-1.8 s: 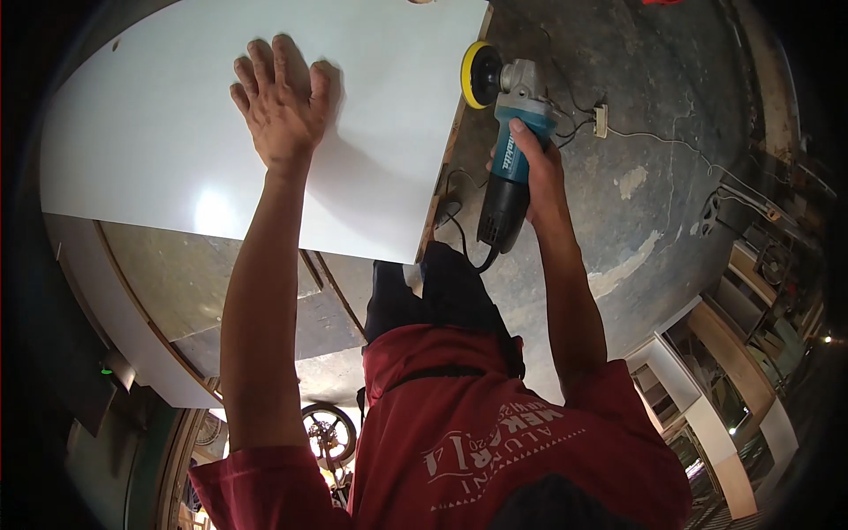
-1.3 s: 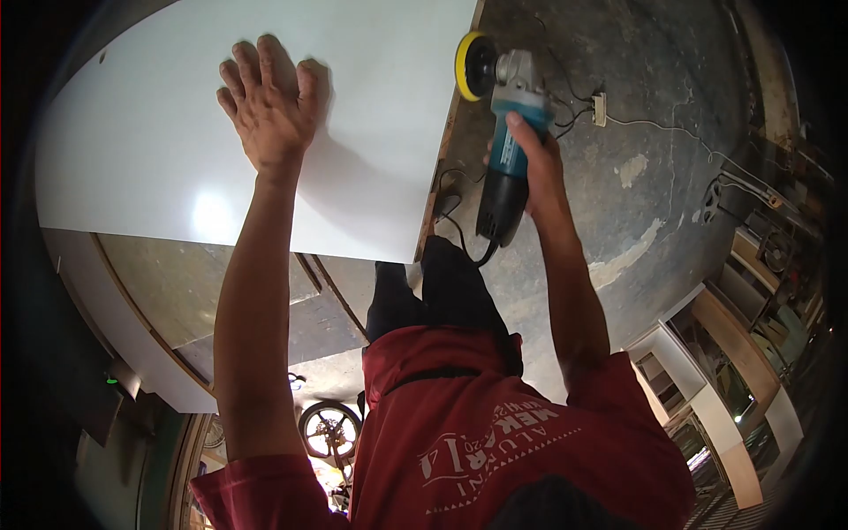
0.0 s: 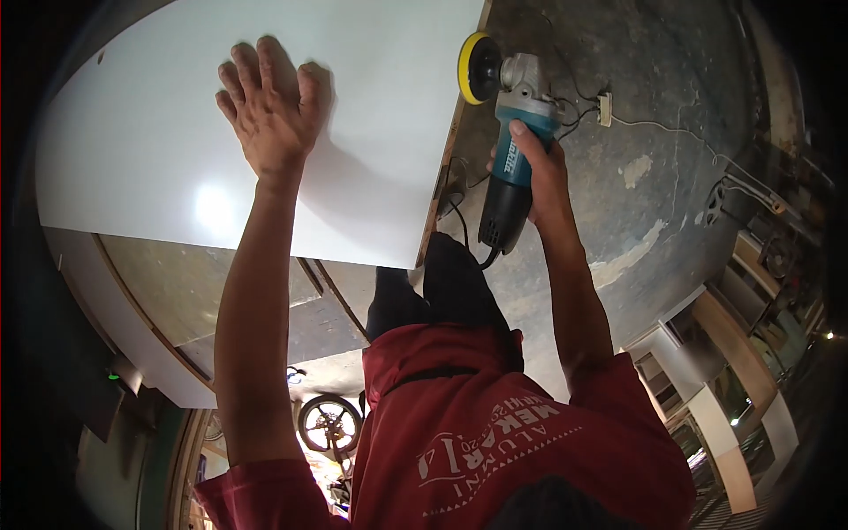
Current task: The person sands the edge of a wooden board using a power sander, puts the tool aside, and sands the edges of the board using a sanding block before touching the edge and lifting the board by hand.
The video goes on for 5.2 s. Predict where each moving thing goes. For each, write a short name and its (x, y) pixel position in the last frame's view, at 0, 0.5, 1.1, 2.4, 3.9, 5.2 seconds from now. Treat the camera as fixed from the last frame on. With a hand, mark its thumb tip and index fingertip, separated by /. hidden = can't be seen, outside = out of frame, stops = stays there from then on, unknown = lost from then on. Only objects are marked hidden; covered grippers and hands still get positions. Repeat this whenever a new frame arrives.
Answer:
teal power sander with yellow disc: (517, 146) (519, 147) (516, 168) (513, 165) (508, 175) (498, 208)
right hand: (516, 124)/(508, 125) (518, 133)/(511, 133) (511, 160)/(506, 154) (506, 150)/(505, 144) (496, 173)/(497, 159) (485, 209)/(488, 194)

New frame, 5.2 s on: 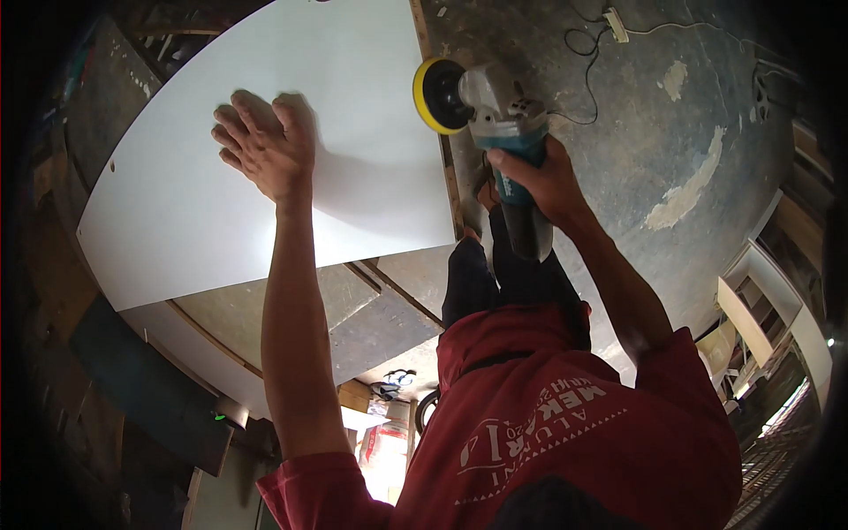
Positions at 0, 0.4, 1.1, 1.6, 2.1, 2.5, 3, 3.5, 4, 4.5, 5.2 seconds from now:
teal power sander with yellow disc: (510, 152) (504, 68) (522, 214) (555, 259) (663, 264) (712, 255) (749, 103) hidden hidden hidden (779, 94)
left hand: (284, 102)/(234, 99) (283, 98)/(233, 96) (290, 103)/(250, 98) (288, 102)/(237, 99) (458, 168)/(427, 120) (420, 28)/outside outside unknown
right hand: (493, 158)/(497, 142) (484, 61)/(489, 57) (499, 224)/(507, 197) (540, 278)/(548, 249) (656, 268)/(649, 255) (710, 256)/(700, 246) (750, 97)/(734, 97) unknown

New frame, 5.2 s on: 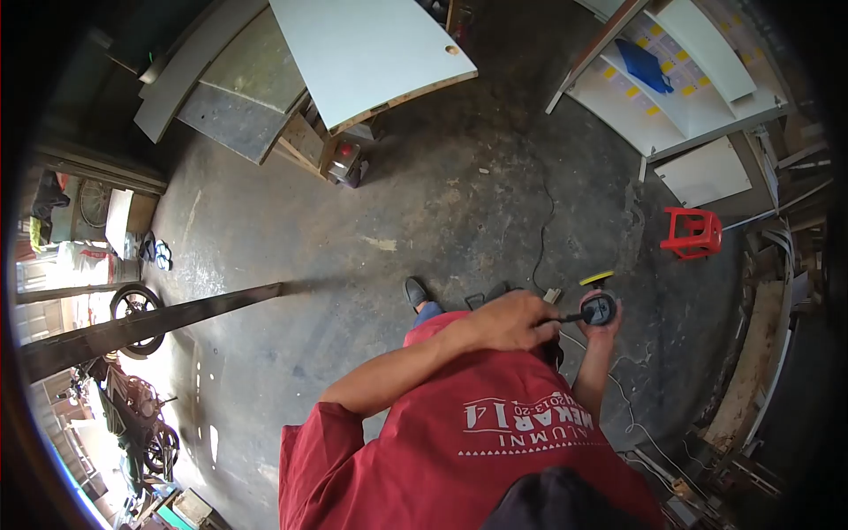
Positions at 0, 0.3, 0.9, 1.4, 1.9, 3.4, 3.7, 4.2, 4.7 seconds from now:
teal power sander with yellow disc: (598, 306) (579, 290) (511, 254) (496, 248) (505, 274) hidden hidden hidden hidden
left hand: (556, 326)/(548, 324) (622, 340)/(612, 341) (576, 266)/(576, 273) (556, 262)/(562, 265) (487, 264)/(488, 245) (393, 245)/(394, 245) (458, 186)/(456, 188) (527, 73)/(525, 77) (466, 42)/(462, 45)
right hand: (621, 297)/(601, 288) (606, 290)/(591, 285) (591, 285)/(558, 301) (580, 320)/(579, 327) (576, 272)/(564, 279) (546, 327)/(544, 329) (553, 309)/(553, 309) (587, 255)/(581, 257) (580, 65)/(580, 72)

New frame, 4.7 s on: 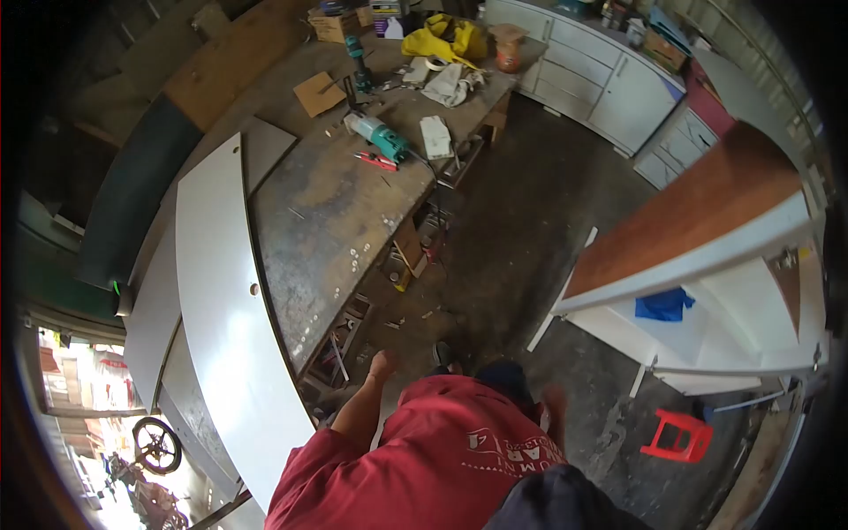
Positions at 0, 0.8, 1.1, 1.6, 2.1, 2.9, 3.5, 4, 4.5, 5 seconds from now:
wooden sanding block with reddish sandpaper: (416, 72) (416, 72) (413, 76) (416, 57) (390, 79) outside outside outside outside outside
left hand: (400, 361)/(399, 358) (495, 363)/(491, 360) (529, 326)/(524, 328) (494, 338)/(486, 346) (473, 336)/(470, 333) outside/(466, 521) (490, 518)/(493, 514) outside unknown
right hand: (547, 385)/(546, 390) (424, 79)/(413, 68) (432, 76)/(406, 70) (425, 62)/(406, 57) (400, 78)/(380, 99) (292, 501)/(324, 518) outside outside outside outside/(243, 527)

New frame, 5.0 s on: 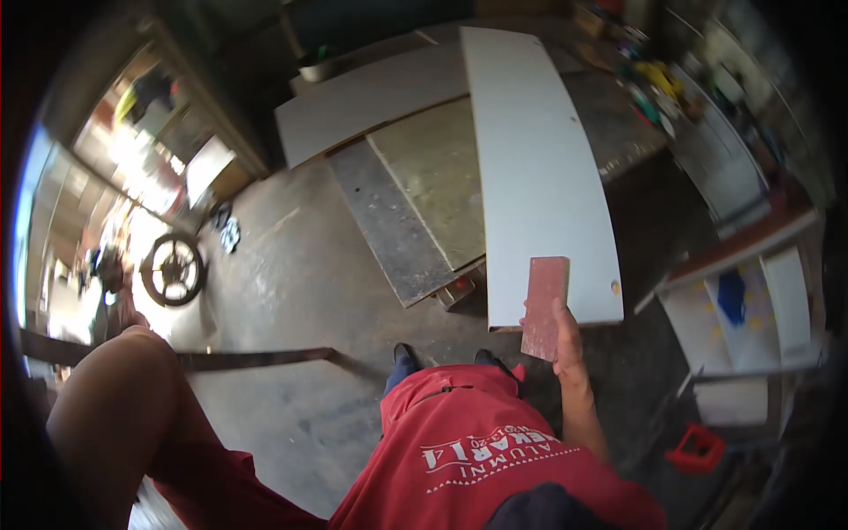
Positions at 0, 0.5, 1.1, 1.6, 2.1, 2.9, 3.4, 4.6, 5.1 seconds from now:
wooden sanding block with reddish sandpaper: (545, 307) (565, 408) (563, 385) (528, 332) (589, 325) (589, 323) (579, 328) (501, 329) (537, 335)
right hand: (555, 305)/(536, 297) (584, 412)/(569, 395) (575, 386)/(572, 376) (524, 321)/(545, 336) (592, 319)/(603, 332) (595, 317)/(611, 326) (595, 321)/(607, 333) (510, 325)/(524, 339) (531, 329)/(545, 341)

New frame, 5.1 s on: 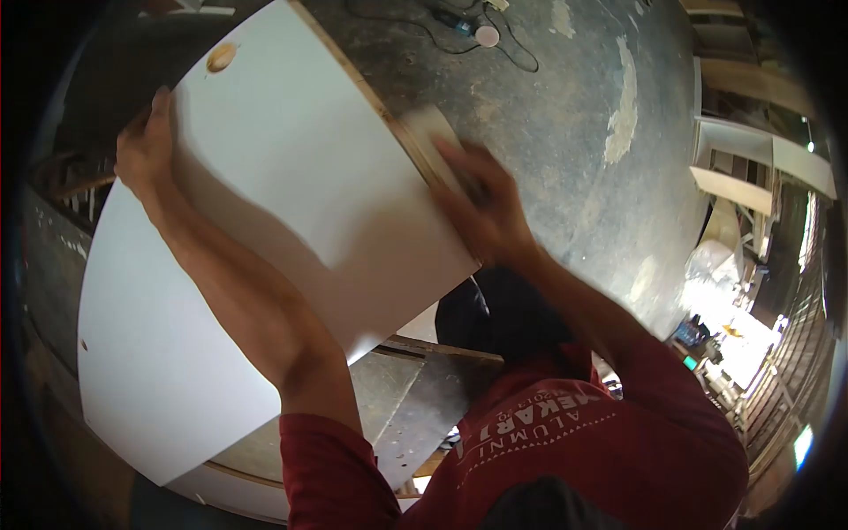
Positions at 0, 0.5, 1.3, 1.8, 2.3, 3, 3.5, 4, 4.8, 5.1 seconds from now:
wooden sanding block with reddish sandpaper: (440, 172) (387, 102) (354, 77) outside (306, 22) outside (313, 25) (363, 81) (325, 42) (348, 70)
right hand: (437, 193)/(437, 145) (395, 130)/(399, 87) (332, 69)/(344, 32) outside (293, 29)/outside (271, 4)/outside (300, 33)/outside (336, 66)/(336, 18) (291, 24)/outside (315, 50)/(313, 3)

